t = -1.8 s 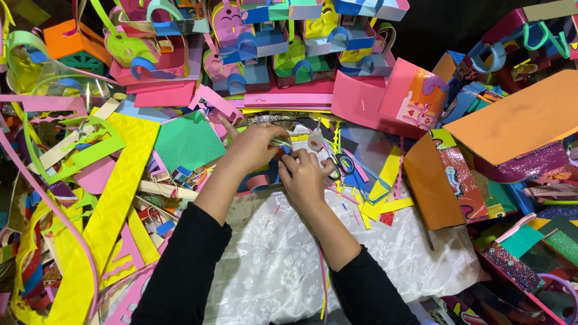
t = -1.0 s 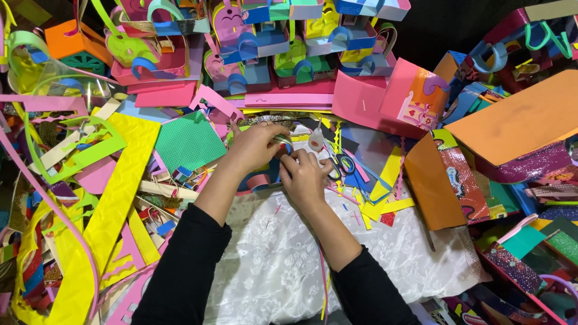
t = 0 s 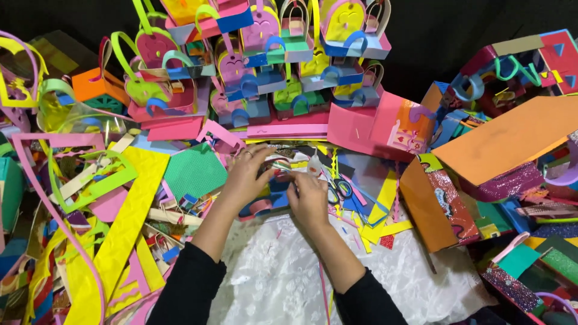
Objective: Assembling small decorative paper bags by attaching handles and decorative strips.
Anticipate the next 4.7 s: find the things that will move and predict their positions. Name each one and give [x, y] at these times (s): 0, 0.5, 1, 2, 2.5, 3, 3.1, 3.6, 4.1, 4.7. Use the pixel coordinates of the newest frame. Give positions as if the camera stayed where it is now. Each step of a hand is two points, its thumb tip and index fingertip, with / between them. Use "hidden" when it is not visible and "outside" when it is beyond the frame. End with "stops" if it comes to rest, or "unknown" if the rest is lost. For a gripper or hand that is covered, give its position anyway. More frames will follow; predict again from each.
blue foam craft basket with green-yellow cylinder: [271, 188] [264, 183] [266, 186] [262, 182] [265, 183] [261, 182] [260, 182] [262, 182] stops
left hand: [272, 171]/[274, 149] [256, 187]/[224, 169] [267, 198]/[230, 175] stops
right hand: [292, 185]/[289, 178] [295, 180]/[295, 175] [296, 183]/[294, 179] [277, 192]/[275, 188] [294, 174]/[292, 163] [278, 187]/[280, 179] [277, 187]/[279, 180] [278, 185]/[283, 183] [280, 168]/[275, 160] [281, 169]/[280, 156]

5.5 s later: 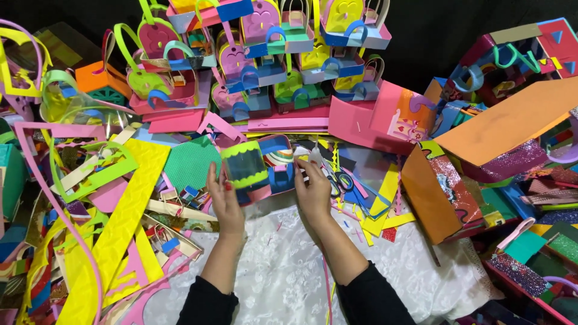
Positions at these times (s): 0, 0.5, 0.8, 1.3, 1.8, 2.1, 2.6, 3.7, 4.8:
blue foam craft basket with green-yellow cylinder: [259, 169] [256, 176] [252, 178] [262, 180] [266, 180] [264, 175] [264, 172] stops
left hand: [227, 186]/[212, 166] [215, 189]/[212, 165] [215, 187]/[215, 163] [229, 184]/[218, 166] [254, 191]/[225, 163] [254, 187]/[229, 164] [263, 204]/[235, 161] [261, 194]/[237, 163] [261, 196]/[237, 164]
right hand: [298, 171]/[296, 160] [299, 172]/[298, 167] [294, 174]/[295, 170] [304, 166]/[298, 159] [299, 167]/[300, 160] [280, 175]/[285, 171] [278, 175]/[286, 166] [279, 178]/[284, 167] [287, 174]/[290, 164]

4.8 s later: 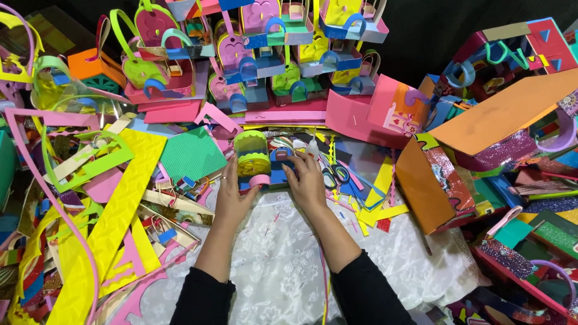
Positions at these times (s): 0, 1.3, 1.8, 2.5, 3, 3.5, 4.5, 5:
short pink foam strip: [355, 179] [355, 179] [355, 179] [347, 170] [342, 164] [346, 156] [306, 127] [249, 166]
left hand: [258, 188]/[235, 156] [260, 187]/[236, 155] [260, 187]/[235, 156] [259, 187]/[235, 155] [258, 187]/[236, 155] [258, 189]/[236, 172] [253, 182]/[249, 175] [263, 184]/[258, 177]
right hand: [285, 166]/[287, 157] [286, 165]/[288, 158] [306, 173]/[304, 165] [353, 183]/[352, 172] [352, 170]/[344, 160] [355, 159]/[352, 164] [291, 166]/[293, 155] [270, 182]/[266, 174]

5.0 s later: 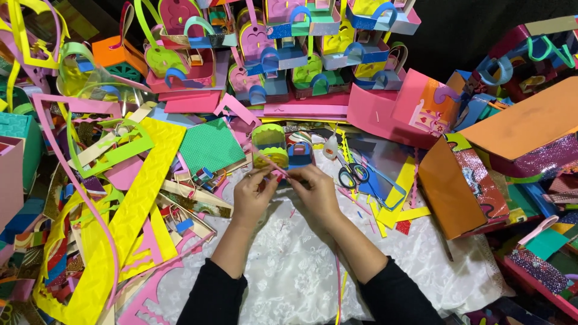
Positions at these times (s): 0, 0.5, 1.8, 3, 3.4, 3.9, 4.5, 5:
short pink foam strip: [268, 162] [239, 171] [239, 168] [238, 169] [238, 168] [238, 168] [239, 169] [243, 165]
small white glue bottle: [331, 147] [331, 148] [318, 154] [318, 153] [318, 154] [318, 155] [328, 151] [329, 154]
left hand: [281, 181]/[276, 174] [264, 172]/[265, 165] [263, 172]/[270, 166] [263, 174]/[270, 168] [264, 174]/[270, 168] [263, 174]/[271, 169] [266, 176]/[272, 170] [269, 174]/[269, 178]
right hand: [287, 180]/[284, 171] [327, 159]/[333, 143] [332, 149]/[322, 142] [333, 147]/[322, 142] [331, 148]/[321, 143] [331, 149]/[321, 144] [331, 155]/[326, 143] [323, 163]/[339, 146]

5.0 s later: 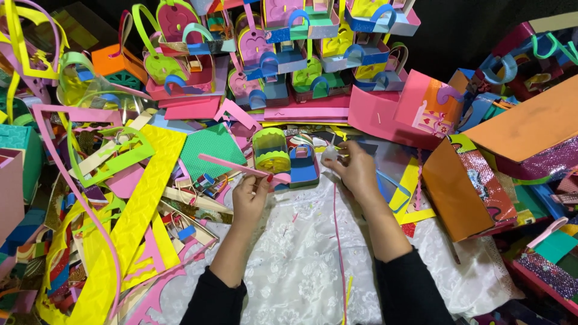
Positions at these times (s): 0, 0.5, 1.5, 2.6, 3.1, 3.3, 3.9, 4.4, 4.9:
blue foam craft basket with green-yellow cylinder: [284, 159] [276, 163] [272, 162] [273, 162] [273, 163] [274, 162] [278, 160] stops
short pink foam strip: [242, 168] [251, 120] [270, 131] [276, 128] [268, 112] [271, 112] stops
left hand: [269, 177]/[269, 180] [271, 152]/[266, 150] [266, 164]/[265, 150] [266, 160]/[265, 152] [267, 160]/[264, 149] [268, 159]/[264, 150] [263, 160]/[256, 146] stops
right hand: [323, 164]/[339, 146] [276, 161]/[272, 152] [271, 151]/[269, 146] [272, 150]/[271, 147] [271, 148]/[267, 143] [274, 148]/[267, 142] [296, 155]/[292, 149] [299, 153]/[295, 149] [309, 151]/[306, 144]

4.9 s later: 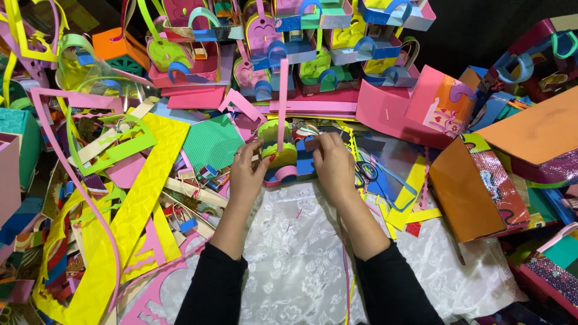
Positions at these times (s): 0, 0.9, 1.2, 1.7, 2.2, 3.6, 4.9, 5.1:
blue foam craft basket with green-yellow cylinder: [286, 156] [286, 156] [286, 156] [287, 155] [289, 155] [289, 165] [278, 196] [278, 196]
short pink foam strip: [283, 105] [284, 107] [283, 107] [282, 105] [268, 116] [269, 113] [306, 125] [309, 133]
left hand: [270, 158]/[260, 142] [270, 159]/[261, 143] [268, 160]/[260, 144] [279, 154]/[276, 144] [278, 152]/[274, 146] [284, 166]/[263, 135] [296, 137]/[306, 113] [302, 143]/[312, 121]
right hand: [318, 148]/[315, 140] [303, 158]/[309, 153] [306, 155]/[309, 150] [298, 165]/[300, 162] [298, 167]/[299, 165] [307, 156]/[314, 156] [326, 156]/[335, 141] [337, 150]/[338, 135]

